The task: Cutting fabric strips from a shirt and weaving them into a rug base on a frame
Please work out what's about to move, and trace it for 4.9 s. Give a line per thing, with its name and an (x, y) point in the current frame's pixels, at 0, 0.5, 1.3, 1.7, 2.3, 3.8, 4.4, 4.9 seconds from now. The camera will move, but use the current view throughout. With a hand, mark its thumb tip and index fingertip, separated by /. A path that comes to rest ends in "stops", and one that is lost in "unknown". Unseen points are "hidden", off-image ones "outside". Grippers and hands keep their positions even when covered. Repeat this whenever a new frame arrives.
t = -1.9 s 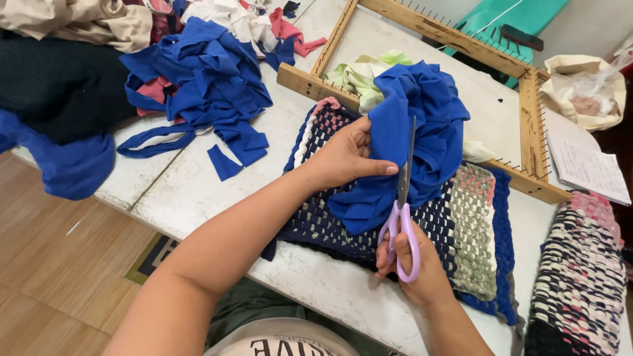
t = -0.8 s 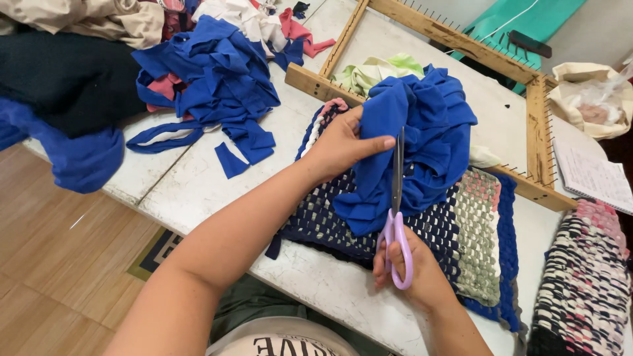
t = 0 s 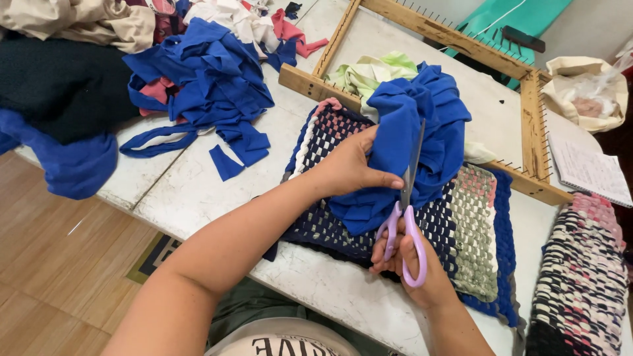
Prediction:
scissors with lilac handles: (405, 204) (407, 202) (392, 206) (386, 207) (378, 217) (415, 202) (407, 205) (389, 213)
blue shirt: (415, 138) (418, 137) (412, 140) (409, 140) (413, 136) (407, 134) (402, 135) (401, 134)
left hand: (396, 189)/(407, 136) (397, 192)/(408, 133) (368, 115)/(375, 129) (356, 135)/(373, 125) (375, 136)/(385, 120) (359, 111)/(370, 134) (357, 106)/(379, 105) (363, 134)/(371, 116)
right hand: (410, 236)/(381, 229) (411, 234)/(384, 230) (386, 238)/(379, 241) (383, 238)/(379, 245) (374, 248)/(372, 251) (417, 231)/(387, 224) (412, 234)/(383, 228) (402, 243)/(372, 247)

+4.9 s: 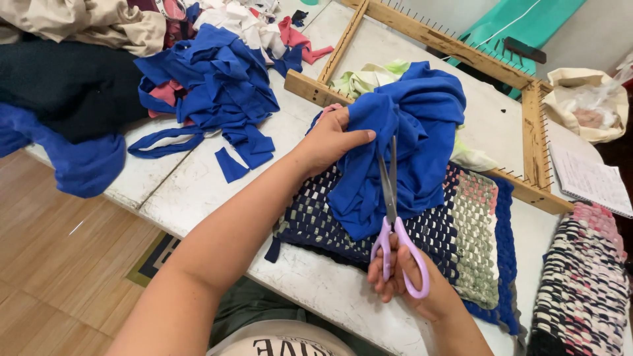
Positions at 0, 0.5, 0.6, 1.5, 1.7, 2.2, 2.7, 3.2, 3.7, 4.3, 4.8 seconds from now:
scissors with lilac handles: (392, 216) (400, 214) (391, 220) (405, 212) (403, 214) (404, 213) (403, 212) (402, 211) (393, 215) (400, 214) (406, 212)
left hand: (368, 137)/(376, 120) (370, 134)/(378, 114) (368, 134)/(376, 111) (391, 187)/(410, 148) (391, 184)/(410, 148) (390, 187)/(411, 150) (388, 188)/(410, 147) (388, 192)/(410, 151) (390, 152)/(394, 138) (394, 171)/(401, 137) (399, 182)/(407, 147)
right hand: (404, 246)/(374, 249) (416, 242)/(383, 248) (408, 251)/(373, 252) (405, 245)/(378, 239) (405, 247)/(378, 231) (404, 246)/(378, 234) (397, 243)/(378, 237) (394, 242)/(384, 247) (393, 244)/(373, 250) (402, 246)/(377, 241) (406, 243)/(382, 236)

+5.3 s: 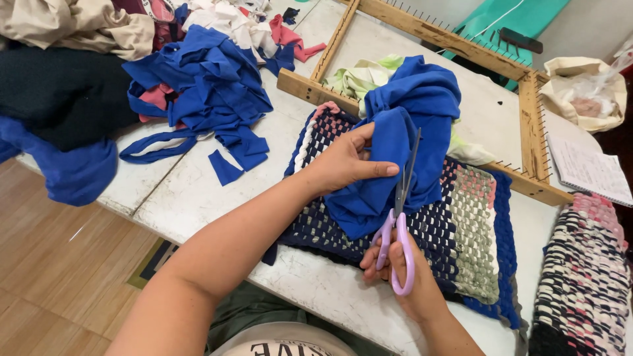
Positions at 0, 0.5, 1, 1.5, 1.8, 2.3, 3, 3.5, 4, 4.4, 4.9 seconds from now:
scissors with lilac handles: (398, 211) (396, 209) (396, 208) (375, 218) (366, 222) (367, 224) (379, 216) (390, 213) (389, 211) (391, 210) (397, 208)
left hand: (392, 175)/(400, 136) (392, 180)/(403, 140) (389, 182)/(401, 136) (364, 147)/(382, 134) (357, 122)/(353, 108) (366, 142)/(375, 141) (371, 145)/(377, 122) (381, 178)/(393, 150) (382, 181)/(396, 151) (381, 148)/(380, 155) (378, 176)/(388, 152)
right hand: (399, 241)/(376, 237) (390, 239)/(374, 240) (387, 239)/(378, 245) (371, 252)/(367, 255) (364, 257)/(368, 262) (364, 260)/(365, 264) (375, 249)/(367, 251) (390, 250)/(367, 238) (382, 244)/(370, 242) (383, 240)/(372, 242) (398, 243)/(382, 243)

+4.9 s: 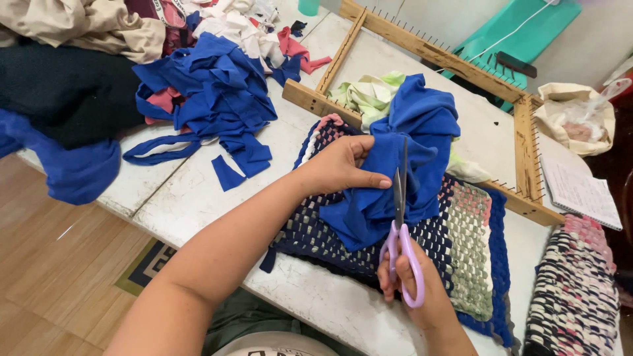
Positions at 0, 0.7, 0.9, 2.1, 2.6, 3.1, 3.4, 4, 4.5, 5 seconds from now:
scissors with lilac handles: (400, 220) (395, 222) (394, 220) (405, 217) (404, 221) (428, 206) (450, 208) (446, 207) (439, 206) (477, 209)
blue shirt: (405, 153) (407, 154) (408, 154) (409, 157) (411, 160) (409, 161) (409, 161) (409, 161) (409, 161) (404, 112)
long blue fabric strip: hidden hidden hidden hidden hidden hidden (346, 215) (243, 60) (231, 116) (231, 116)
left hand: (383, 188)/(393, 165) (380, 188)/(390, 163) (383, 173)/(388, 162) (386, 226)/(400, 204) (388, 230)/(379, 204) (386, 186)/(395, 186) (325, 241)/(325, 203) (251, 36)/(240, 41) (382, 211)/(368, 167) (332, 95)/(366, 104)
right hand: (400, 254)/(382, 254) (390, 257)/(394, 259) (389, 253)/(392, 256) (408, 250)/(393, 218) (407, 252)/(382, 234) (414, 231)/(405, 230) (406, 237)/(420, 224) (403, 244)/(420, 225) (400, 246)/(414, 221) (430, 237)/(442, 212)

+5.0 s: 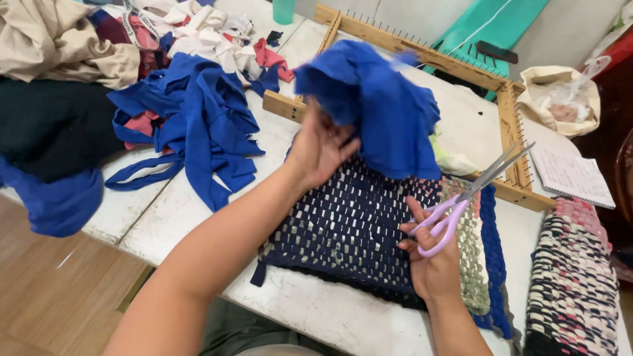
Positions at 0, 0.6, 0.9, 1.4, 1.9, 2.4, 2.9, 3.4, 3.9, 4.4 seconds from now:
scissors with lilac handles: (465, 197) (452, 194) (486, 182) (482, 209) (432, 203) (444, 210) (528, 209) (468, 197) (448, 204) (427, 200)
blue shirt: (381, 107) (368, 108) (403, 170) (363, 167) (366, 165) (371, 158) (393, 165) (366, 155) (358, 150) (360, 158)
left hand: (308, 96)/(346, 102) (365, 195)/(363, 184) (383, 241)/(384, 192) (304, 99)/(336, 108) (314, 105)/(337, 119) (342, 146)/(382, 150) (346, 141)/(354, 122) (252, 90)/(317, 93) (228, 92)/(290, 80) (305, 92)/(349, 108)
right hand: (421, 230)/(432, 203) (425, 233)/(422, 201) (404, 236)/(416, 221) (457, 227)/(444, 217) (390, 227)/(409, 220) (375, 242)/(398, 225) (463, 218)/(482, 212) (422, 219)/(442, 211) (403, 229)/(426, 219) (395, 224)/(418, 213)

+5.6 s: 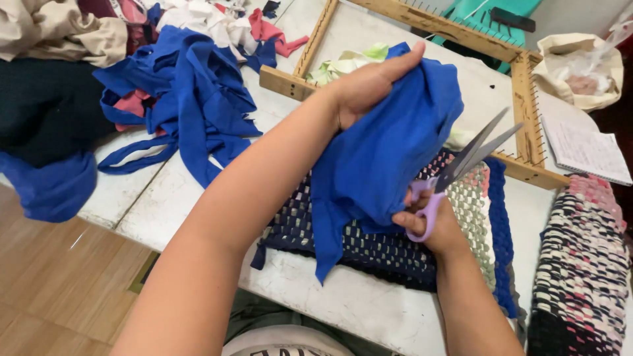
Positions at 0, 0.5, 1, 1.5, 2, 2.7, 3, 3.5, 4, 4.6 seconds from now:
scissors with lilac handles: (441, 183) (436, 167) (503, 161) (429, 175) (425, 164) (441, 156) (443, 158) (469, 167) (396, 260) (385, 238)
blue shirt: (386, 148) (388, 143) (388, 133) (398, 128) (394, 132) (388, 130) (389, 135) (390, 128) stops
left hand: (416, 47)/(436, 91) (377, 112)/(359, 108) (379, 72)/(363, 81) (363, 201)/(348, 165) (365, 181)/(343, 164) (378, 213)/(380, 202) (374, 222)/(374, 219) (389, 172)/(390, 164) (381, 179)/(389, 161) (374, 197)/(383, 171)
right hand: (395, 221)/(406, 202) (407, 207)/(422, 190) (453, 174)/(477, 169) (396, 204)/(416, 193) (404, 203)/(418, 198) (413, 185)/(426, 186) (412, 186)/(430, 182) (468, 190)/(423, 195) (404, 299)/(368, 300) (385, 270)/(358, 272)

